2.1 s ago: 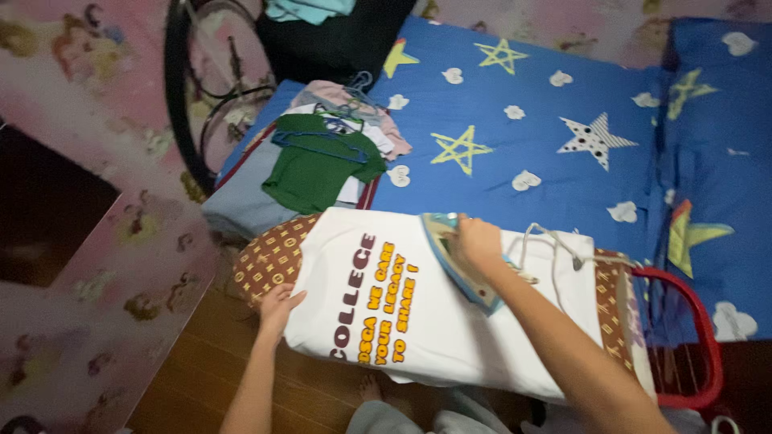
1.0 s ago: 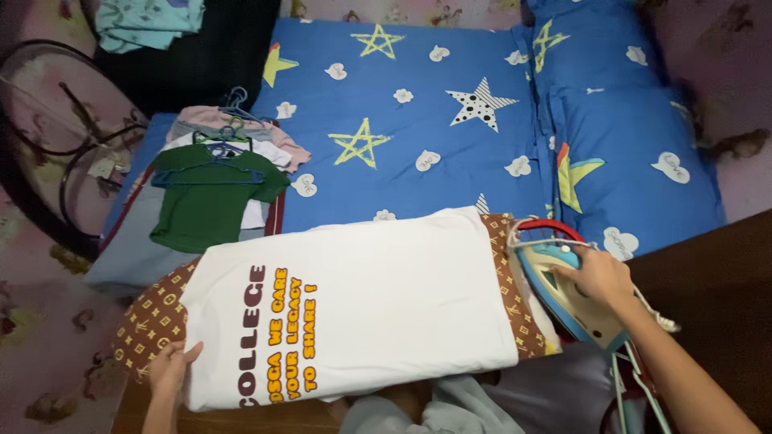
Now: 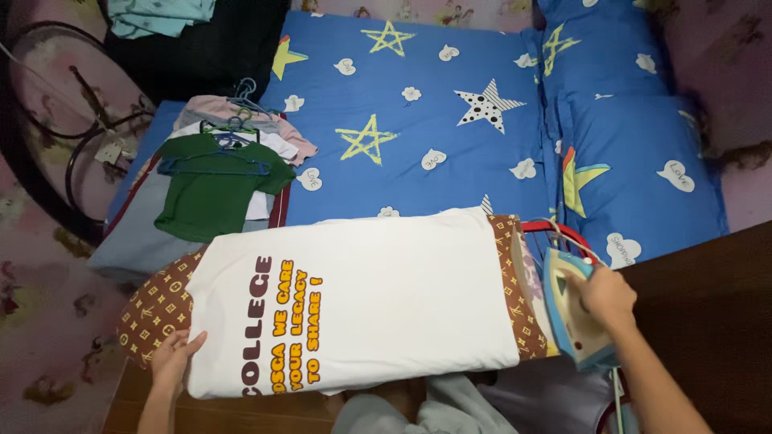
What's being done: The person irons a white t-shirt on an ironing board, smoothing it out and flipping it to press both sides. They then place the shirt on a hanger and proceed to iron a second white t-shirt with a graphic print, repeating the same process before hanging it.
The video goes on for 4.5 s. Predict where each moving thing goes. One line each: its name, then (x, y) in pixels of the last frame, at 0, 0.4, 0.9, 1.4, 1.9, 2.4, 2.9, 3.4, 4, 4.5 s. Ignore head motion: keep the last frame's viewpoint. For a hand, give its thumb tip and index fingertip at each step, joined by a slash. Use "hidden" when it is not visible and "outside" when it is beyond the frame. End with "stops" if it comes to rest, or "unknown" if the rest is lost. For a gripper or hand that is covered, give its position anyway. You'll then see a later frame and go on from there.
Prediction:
blue and cream clothes iron: (579, 309) (574, 294) (576, 278) stops
white t-shirt with college print: (356, 304) (355, 300) (369, 294) (391, 327) (379, 336) (369, 333) (365, 333) (377, 330) (369, 332) (360, 334)
left hand: (203, 337)/(196, 333) (211, 340)/(199, 332) (230, 346)/(204, 336) outside/(231, 427) (219, 391)/(190, 377) (227, 306)/(221, 310) (225, 283)/(206, 279) (235, 256)/(230, 252) (266, 286)/(250, 279) (221, 330)/(185, 320)
right hand: (562, 276)/(590, 277) (562, 263)/(586, 259) (505, 299)/(527, 304) (544, 343)/(555, 340) (511, 311)/(525, 299) (290, 262)/(293, 248) (276, 271)/(270, 270) (274, 304)/(283, 260) (374, 289)/(390, 262) (507, 266)/(522, 248)

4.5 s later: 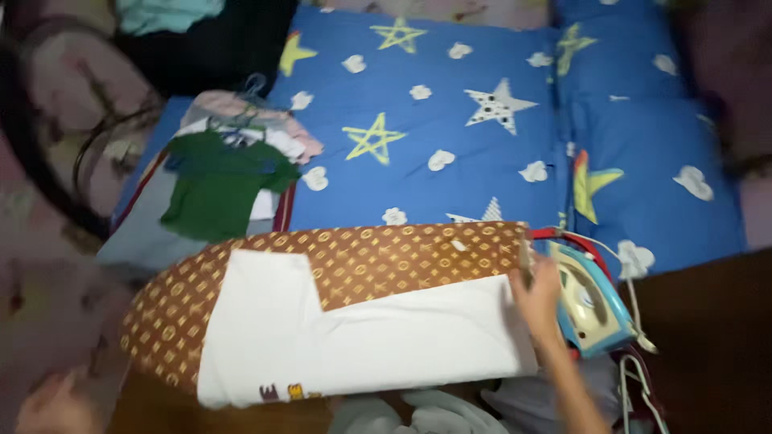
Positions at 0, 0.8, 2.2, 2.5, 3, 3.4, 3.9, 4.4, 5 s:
blue and cream clothes iron: (589, 299) (557, 293) (387, 346) (411, 331) (497, 306) (489, 303) (343, 319) (284, 301) (282, 289)
white t-shirt with college print: (368, 341) (370, 338) (362, 350) (366, 351) (371, 340) (377, 336) (386, 344) (383, 329) (391, 326)
left hand: (228, 339)/(192, 330) (211, 360)/(188, 363) (215, 340)/(208, 342) (214, 341)/(209, 345) (205, 340)/(199, 343) (237, 290)/(220, 293) (218, 283)/(199, 286) (235, 340)/(228, 342) (244, 333)/(242, 340)
right hand: (517, 273)/(532, 256) (549, 283)/(554, 248) (364, 371)/(360, 338) (382, 334)/(391, 307) (473, 296)/(482, 274) (462, 302)/(472, 274) (316, 335)/(323, 305) (255, 307)/(272, 286) (262, 309)/(267, 283)

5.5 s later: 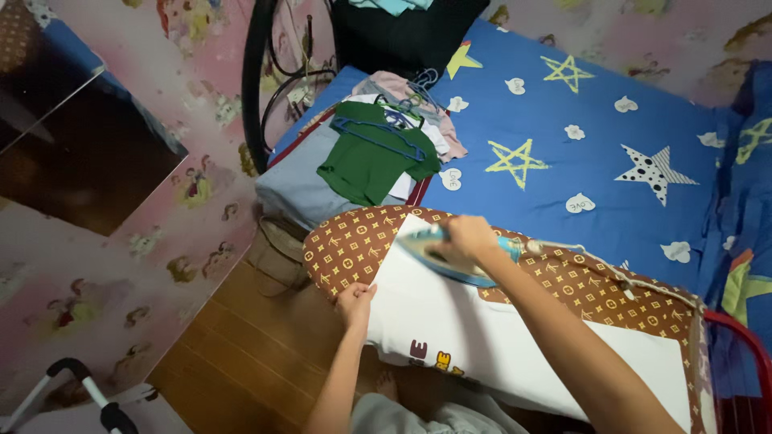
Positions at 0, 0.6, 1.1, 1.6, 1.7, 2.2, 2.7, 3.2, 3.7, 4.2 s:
blue and cream clothes iron: (456, 254) (462, 253) (480, 269) (480, 262) (480, 270) (475, 266) (470, 256) (485, 276) (674, 368) (771, 433)
white t-shirt with college print: (504, 344) (503, 342) (502, 341) (501, 340) (502, 340) (503, 339) (496, 340) (505, 334) (508, 343) (479, 364)
left hand: (375, 287)/(370, 293) (375, 286)/(370, 292) (373, 285)/(371, 290) (374, 283)/(369, 288) (375, 283)/(370, 288) (374, 282)/(369, 286) (376, 283)/(372, 287) (375, 283)/(371, 288) (383, 348)/(375, 339) (375, 384)/(370, 368)
right hand: (427, 250)/(442, 230) (436, 265)/(444, 241) (457, 287)/(462, 260) (455, 265)/(466, 243) (459, 286)/(462, 259) (449, 271)/(462, 248) (440, 235)/(466, 227) (461, 280)/(466, 257) (664, 330)/(694, 322) (765, 394)/outside

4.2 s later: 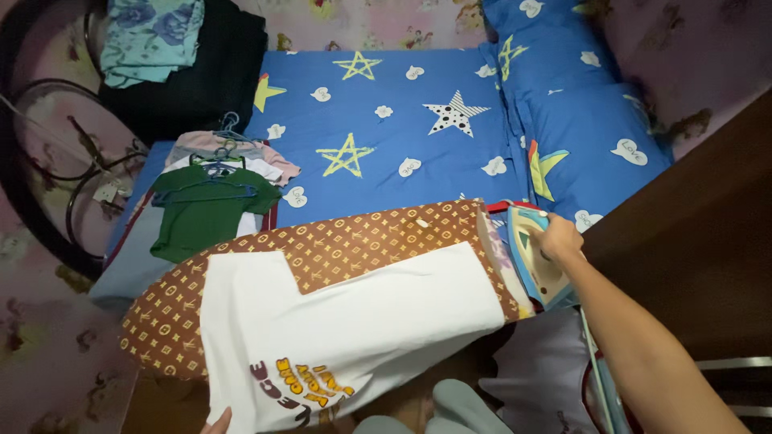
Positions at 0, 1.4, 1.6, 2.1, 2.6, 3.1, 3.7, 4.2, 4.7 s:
blue and cream clothes iron: (542, 257) (518, 248) stops
white t-shirt with college print: (344, 332) (451, 320) (447, 420) outside (517, 389) outside outside outside outside
pale plastic hanger: (604, 388) (596, 361) (589, 366) outside outside outside outside outside outside
left hand: (245, 406)/(238, 395) (484, 420)/(530, 400) outside outside outside outside outside (480, 321)/(498, 316) (526, 366)/(542, 346)
right hand: (527, 232)/(546, 219) (610, 397)/(631, 398) (581, 391)/(614, 395) outside outside outside outside outside outside

